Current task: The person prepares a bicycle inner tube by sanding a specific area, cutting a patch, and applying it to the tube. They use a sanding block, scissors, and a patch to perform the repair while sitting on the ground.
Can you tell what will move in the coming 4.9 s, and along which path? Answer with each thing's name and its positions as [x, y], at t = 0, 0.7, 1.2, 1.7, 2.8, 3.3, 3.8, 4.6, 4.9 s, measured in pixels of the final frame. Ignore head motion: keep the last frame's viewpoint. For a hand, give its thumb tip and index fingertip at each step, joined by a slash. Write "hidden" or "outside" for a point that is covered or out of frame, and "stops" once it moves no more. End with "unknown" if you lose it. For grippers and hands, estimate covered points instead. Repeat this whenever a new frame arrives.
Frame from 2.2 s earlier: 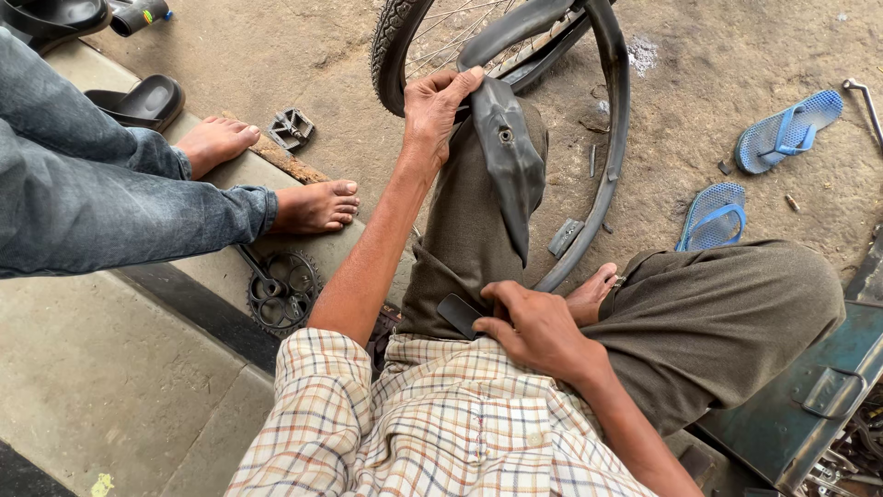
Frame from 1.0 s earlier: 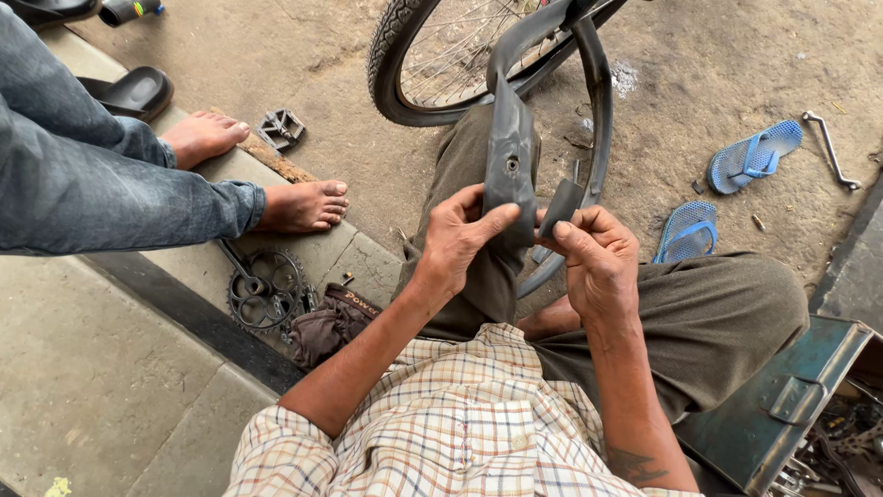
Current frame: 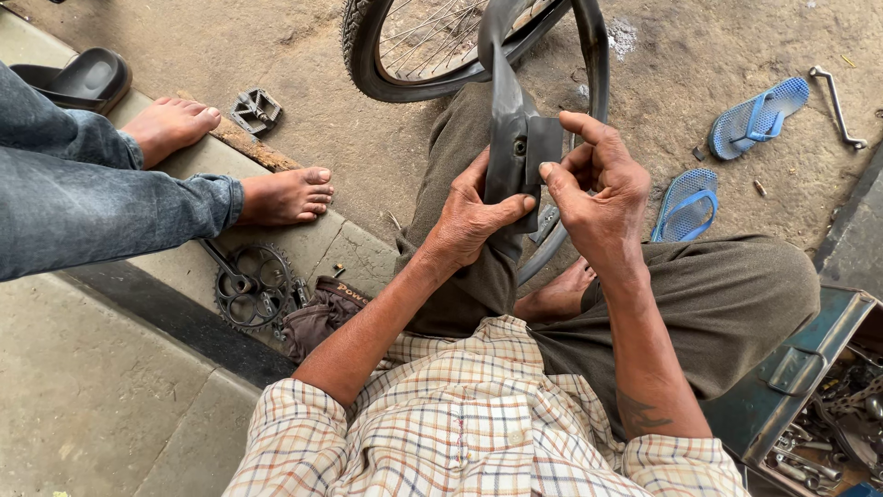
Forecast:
black bicycle inner tube: [516, 145] [518, 147] [492, 148] [438, 161] stops
black rubber patch: [544, 148] [544, 148] [633, 128] [620, 166] [712, 215] [710, 182] [649, 103] [623, 109] [615, 98]
reddish-brown sanding block: hidden hidden hidden hidden [632, 469] [643, 495] [813, 244] [666, 148] [689, 162]
left hand: [530, 202]/[522, 144] [532, 203]/[529, 151] [516, 196]/[489, 130] [606, 213]/[624, 167] [702, 221]/[708, 202] [683, 192]/[693, 183] [637, 126]/[639, 119] [625, 121]/[624, 111] [612, 115]/[619, 117]
right hand: [547, 169]/[565, 119] [547, 166]/[563, 109] [633, 161]/[691, 111] [633, 194]/[684, 157] [579, 479]/[603, 480] [638, 485]/outside [832, 255]/[812, 217] [680, 119]/[701, 89] [713, 134]/[704, 116]

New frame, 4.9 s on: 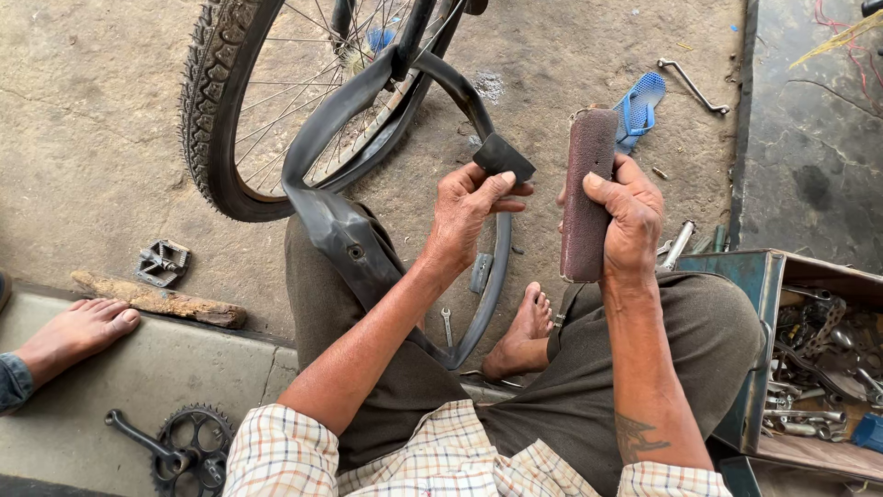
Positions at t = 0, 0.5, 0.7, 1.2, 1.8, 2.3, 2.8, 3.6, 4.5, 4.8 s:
black rubber patch: [504, 159] [500, 162] [506, 167] [515, 164] [514, 197] [472, 304] [403, 216] [561, 179] [474, 149] [484, 159]
reddish-brown sanding block: [588, 196] [595, 197] [594, 201] [606, 190] [799, 300] [648, 486] [679, 486] [679, 486] hidden hidden
metal scissors: hidden hidden hidden hidden hidden [644, 473] [644, 473] [715, 494] [472, 198] [474, 206]
left hand: [506, 175]/[514, 172] [504, 177]/[507, 155] [508, 175]/[508, 171] [504, 170]/[509, 166] [497, 218]/[486, 204] [458, 310]/[447, 296] [400, 224]/[384, 220] [561, 189]/[566, 168] [480, 153]/[484, 152] [493, 163]/[495, 163]
right hand: [594, 176]/[583, 158] [602, 176]/[600, 129] [594, 178]/[610, 125] [605, 175]/[639, 115] [796, 289]/[828, 262] [654, 493]/[674, 476] outside/[605, 471] [687, 492]/[686, 477] [500, 239]/[500, 213] [482, 256]/[492, 211]

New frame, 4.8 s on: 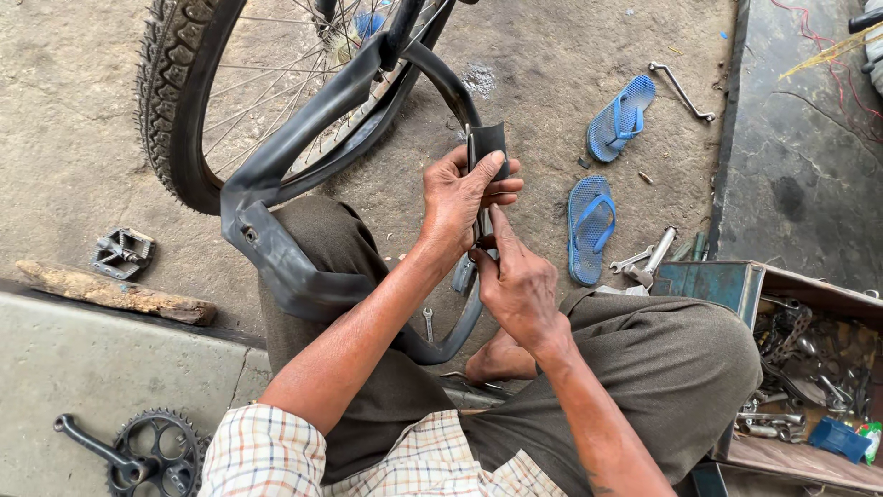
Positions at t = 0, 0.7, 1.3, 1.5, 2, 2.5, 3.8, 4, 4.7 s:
black rubber patch: [487, 150] [467, 125] [520, 183] [514, 194] [513, 194] [510, 200] [505, 185] stops
metal scissors: [477, 204] [474, 236] [531, 220] [529, 212] [530, 212] [528, 221] [529, 217] [528, 217] [528, 224]
left hand: [497, 155]/[499, 155] [471, 133]/[479, 126] [518, 174]/[523, 167] [519, 181]/[523, 176] [520, 176]/[521, 178] [522, 185]/[520, 184] stops
right hand: [480, 255]/[493, 208] [506, 284]/[498, 250] [518, 278]/[514, 244] [517, 281]/[506, 248] [521, 283]/[508, 247] [512, 282]/[515, 242] [511, 277]/[522, 239] [510, 275]/[521, 239] [520, 281]/[524, 248]

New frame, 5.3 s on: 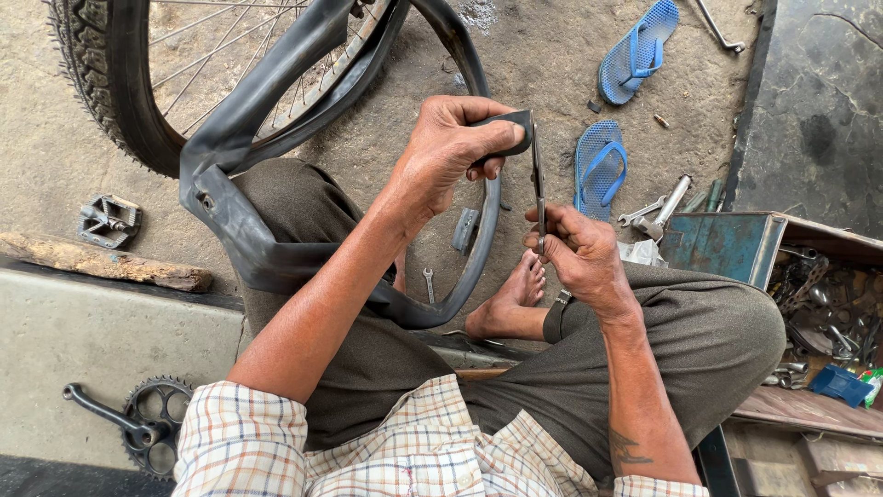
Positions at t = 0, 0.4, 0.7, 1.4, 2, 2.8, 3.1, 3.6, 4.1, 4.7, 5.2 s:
black rubber patch: [504, 134] [506, 118] [505, 122] [507, 133] [505, 133] [503, 130] [499, 125] [494, 114] [496, 113] [499, 102] [522, 116]
metal scissors: [538, 185] [566, 171] [547, 174] [539, 167] [539, 166] [537, 164] [537, 163] [536, 168] [536, 160] [540, 175] [747, 161]
left hand: [519, 130]/[522, 127] [525, 124]/[518, 121] [526, 130]/[525, 129] [523, 131]/[519, 142] [522, 132]/[519, 141] [521, 130]/[517, 138] [516, 127]/[513, 135] [516, 122]/[513, 134] [515, 125]/[514, 133] [510, 119]/[514, 128] [512, 122]/[527, 109]
right hand: [535, 238]/[530, 215] [549, 239]/[537, 203] [531, 249]/[517, 205] [523, 244]/[512, 202] [516, 239]/[518, 205] [514, 238]/[518, 204] [516, 237]/[520, 205] [517, 240]/[520, 208] [518, 236]/[523, 200] [530, 237]/[530, 208] [693, 211]/[703, 188]

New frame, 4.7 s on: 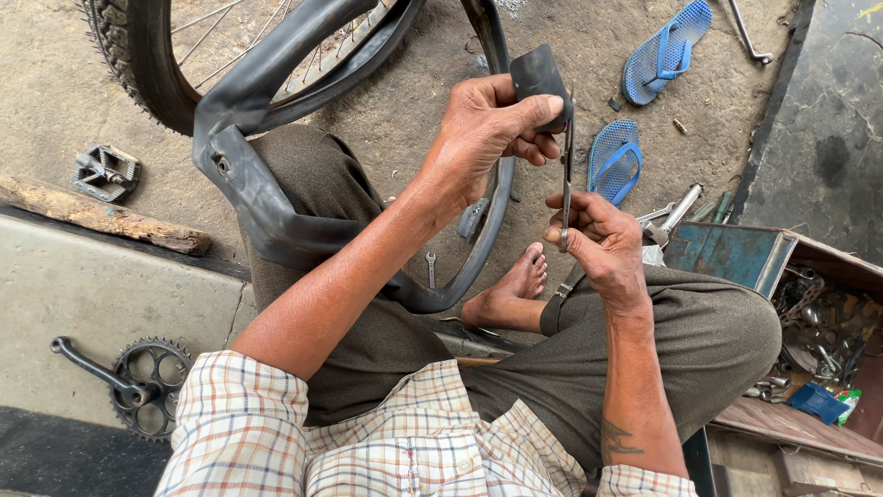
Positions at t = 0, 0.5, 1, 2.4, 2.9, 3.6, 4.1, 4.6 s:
black rubber patch: [541, 87] [562, 104] [582, 113] [546, 134] [519, 154] [522, 180] [516, 185] [527, 118]
reddish-brown sanding block: hidden hidden [630, 434] [762, 400] [595, 194] [578, 150] [542, 201] [557, 112]
metal scissors: [567, 168] [790, 173] hidden hidden hidden hidden hidden hidden
left hand: [550, 105]/[552, 116] [551, 109]/[568, 97] [580, 120]/[576, 129] [539, 142]/[538, 156] [515, 168]/[524, 143] [520, 179]/[533, 152] [513, 196]/[531, 172] [513, 146]/[523, 110]
right hand: [550, 231]/[553, 201] [727, 219]/[738, 196] [566, 430]/[585, 404] [767, 385]/[769, 383] [620, 165]/[597, 143] [588, 155]/[627, 82] [544, 160]/[572, 99] [567, 104]/[595, 79]

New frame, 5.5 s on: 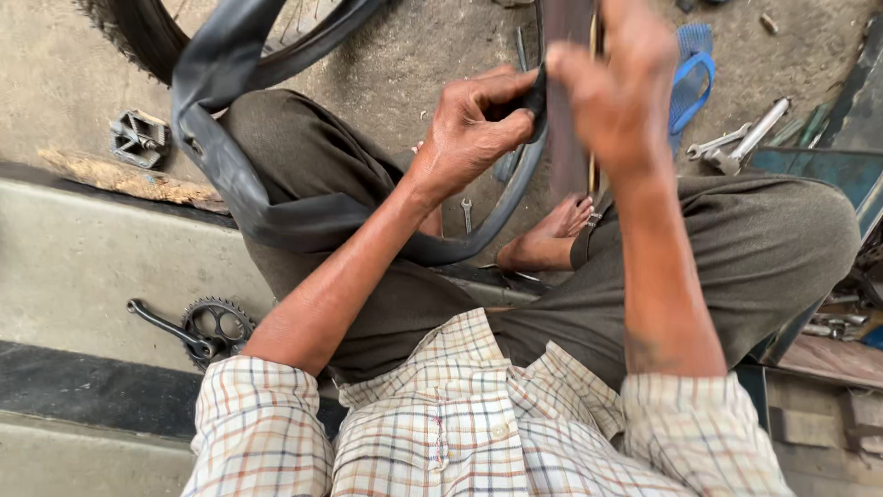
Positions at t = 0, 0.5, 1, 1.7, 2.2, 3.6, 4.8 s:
black rubber patch: [535, 97] [550, 114] [531, 115] [544, 86] [558, 80] [559, 121] [555, 133]
reddish-brown sanding block: [568, 90] [597, 94] [562, 124] [571, 105] [619, 92] [584, 134] [628, 125]
left hand: [531, 125]/[556, 85] [533, 128]/[560, 86] [531, 130]/[552, 111] [546, 109]/[555, 108] [549, 101]/[556, 98] [552, 141]/[560, 128] [539, 147]/[574, 93]
right hand: [587, 27]/[606, 26] [568, 78]/[584, 53] [559, 79]/[578, 72] [580, 67]/[601, 51] [597, 48]/[623, 9] [658, 18]/[681, 23] [620, 28]/outside

